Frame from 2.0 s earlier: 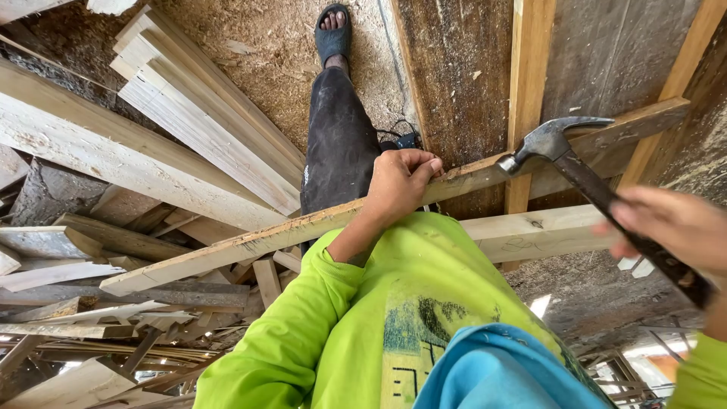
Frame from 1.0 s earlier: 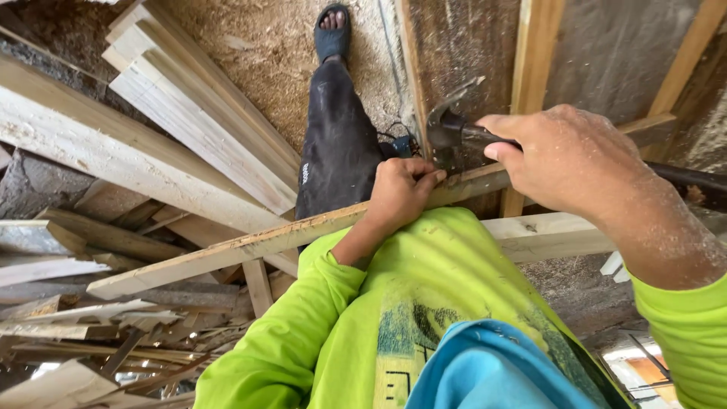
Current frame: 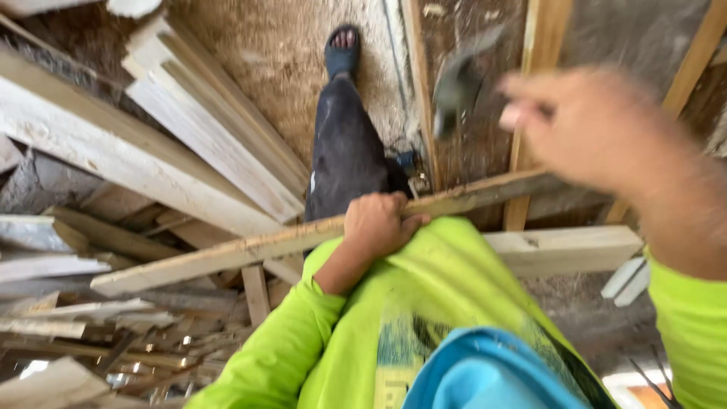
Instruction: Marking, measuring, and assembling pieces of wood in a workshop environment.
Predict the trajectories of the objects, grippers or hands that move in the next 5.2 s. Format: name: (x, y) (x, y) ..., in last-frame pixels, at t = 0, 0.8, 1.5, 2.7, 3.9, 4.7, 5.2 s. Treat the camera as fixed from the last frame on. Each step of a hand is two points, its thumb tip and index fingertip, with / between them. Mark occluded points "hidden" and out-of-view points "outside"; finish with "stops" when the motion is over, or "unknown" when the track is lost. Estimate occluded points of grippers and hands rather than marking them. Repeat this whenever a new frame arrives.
claw hammer with dark handle: (528, 108) (534, 122) (665, 214) (640, 238) stops
long thin wooden strip: (386, 216) (384, 214) (409, 184) (418, 182) (418, 182) (379, 158) (329, 172)
short pale wooden plank with pencil marks: (545, 251) (545, 251) (545, 251) (610, 165) (600, 32) outside outside
left hand: (430, 219)/(399, 215) (429, 218)/(398, 215) (417, 184)/(385, 169) (585, 179)/(554, 176) (436, 57)/(424, 33) (379, 139)/(338, 85) (382, 142)/(356, 113)
right hand: (517, 122)/(514, 95) (506, 132)/(500, 111) (665, 201)/(644, 202) (633, 248)/(658, 215) outside (696, 24)/outside (522, 72)/outside

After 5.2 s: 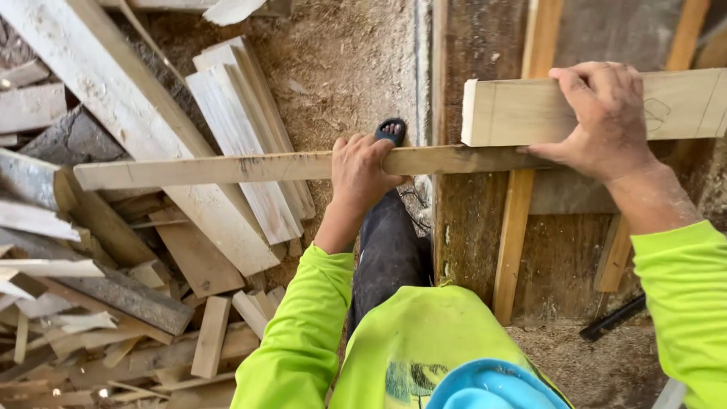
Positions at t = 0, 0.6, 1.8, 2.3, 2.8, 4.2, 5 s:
long thin wooden strip: (369, 161) (350, 158) (375, 142) (380, 139) (368, 144) (377, 149) (377, 149)
short pale wooden plank with pencil marks: (596, 108) (586, 108) hidden hidden hidden (576, 200) (650, 157)
left hand: (405, 179)/(392, 150) (414, 179)/(396, 148) (401, 154)/(388, 125) (399, 149)/(386, 118) (405, 159)/(390, 126) (514, 250)/(518, 189) (461, 92)/(479, 101)

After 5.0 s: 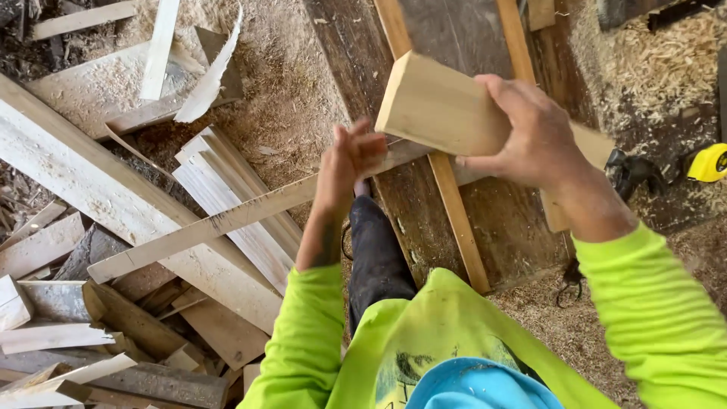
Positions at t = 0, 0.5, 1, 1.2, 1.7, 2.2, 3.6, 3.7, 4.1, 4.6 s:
long thin wooden strip: (320, 185) (320, 185) (320, 185) (320, 185) (315, 195) (317, 198) (299, 197) (297, 194) (280, 194) (267, 191)
short pale wooden plank with pencil marks: (494, 123) (476, 91) (456, 96) (453, 96) (451, 100) (439, 102) (428, 93) (427, 92) (430, 87) (425, 82)
left hand: (341, 131)/(368, 131) (378, 111)/(371, 91) (367, 125)/(355, 111) (362, 134)/(348, 122) (365, 196)/(345, 180) (365, 197)/(342, 180) (389, 175)/(398, 88) (388, 175)/(399, 89) (386, 172)/(399, 82) (389, 165)/(397, 77)
right hand: (457, 168)/(470, 89) (447, 134)/(423, 77) (438, 145)/(407, 89) (436, 143)/(401, 87) (434, 145)/(401, 88) (451, 144)/(431, 82) (437, 119)/(398, 81) (429, 113)/(394, 79) (414, 107)/(390, 74) (407, 100)/(388, 67)

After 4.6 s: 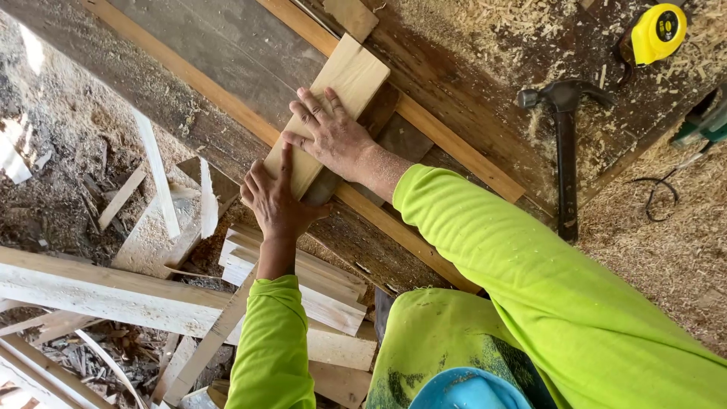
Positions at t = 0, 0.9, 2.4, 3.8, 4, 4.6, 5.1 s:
claw hammer with dark handle: (566, 153) (566, 153) (566, 153) (564, 130) (339, 163) (239, 192) (242, 191)
long thin wooden strip: (264, 267) (311, 263) (311, 263) (311, 263) (313, 283) (311, 286) (307, 291)
short pale wooden plank with pencil marks: (324, 119) (348, 149) (357, 151) (461, 207) stops
left hand: (331, 207)/(284, 141) (285, 191)/(281, 216) (308, 202)/(298, 201) (331, 286)/(334, 290) (244, 348)/(269, 311) (248, 335)/(267, 304) (245, 338)/(263, 304)
right hand: (315, 145)/(282, 131) (384, 101)/(393, 62) (418, 74)/(423, 70) (524, 117)/(536, 129) (332, 177)/(332, 158) (250, 187)/(265, 178) (247, 226)/(250, 213)

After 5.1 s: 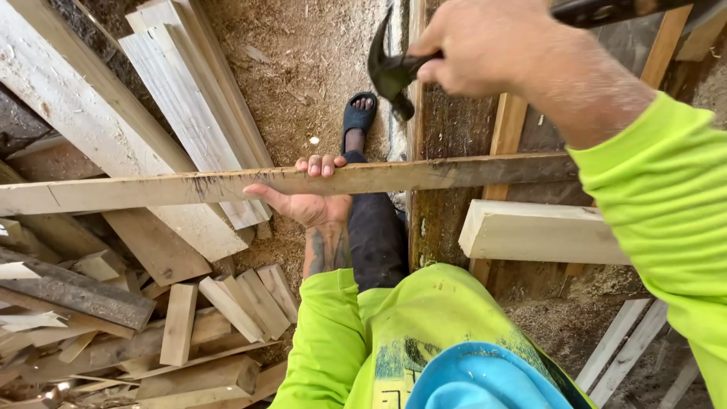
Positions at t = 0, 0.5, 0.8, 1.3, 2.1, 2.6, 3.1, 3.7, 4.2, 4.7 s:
claw hammer with dark handle: (511, 34) (580, 106) outside (699, 238) stops
long thin wooden strip: (335, 181) (339, 177) (375, 167) (375, 167) (375, 167) (375, 167) (396, 178) (455, 142) (494, 166) (509, 238)
short pale wooden plank with pencil marks: (568, 234) (568, 234) (568, 234) (602, 205) (604, 116) (600, 109) (561, 116) (588, 64) (585, 59) (553, 132)
left hand: (245, 194)/(302, 168) (246, 198)/(305, 170) (418, 228)/(423, 212) (578, 240)/(619, 188) (548, 154)/(592, 88) (556, 130)/(644, 103) (542, 176)/(636, 112) (545, 140)/(639, 54) (544, 134)/(641, 47) (519, 157)/(480, 111)
right hand: (433, 73)/(429, 52) (500, 107)/(495, 85) outside (706, 229)/(705, 219) (706, 138)/(709, 126) (699, 145)/(710, 125) (574, 172)/(649, 135) (598, 125)/(642, 83) (598, 120)/(644, 78) (575, 193)/(634, 155)

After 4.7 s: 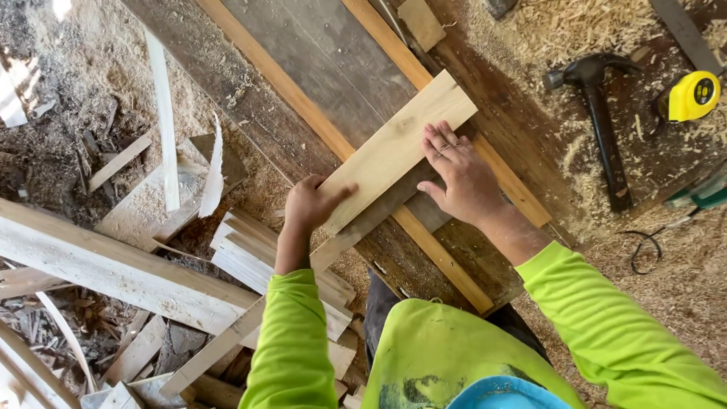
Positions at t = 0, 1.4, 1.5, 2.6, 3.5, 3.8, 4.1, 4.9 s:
long thin wooden strip: (312, 264) (312, 264) (312, 264) (285, 279) (291, 212) (291, 201) (292, 193) (290, 181)
short pale wooden plank with pencil marks: (392, 153) (404, 128) (410, 133) (412, 136) (361, 98) (355, 90) (352, 89) (342, 79)
left hand: (358, 190)/(329, 179) (348, 172)/(344, 168) (350, 169)/(343, 168) (418, 184)/(381, 137) (381, 154)/(346, 86) (378, 148)/(342, 78) (373, 143)/(339, 72) (364, 130)/(331, 57)
right hand: (421, 183)/(426, 133) (464, 87)/(479, 68) (467, 90)/(481, 75) (419, 181)/(401, 134) (396, 116)/(364, 90) (390, 109)/(359, 81) (381, 105)/(354, 75) (373, 99)/(344, 62)

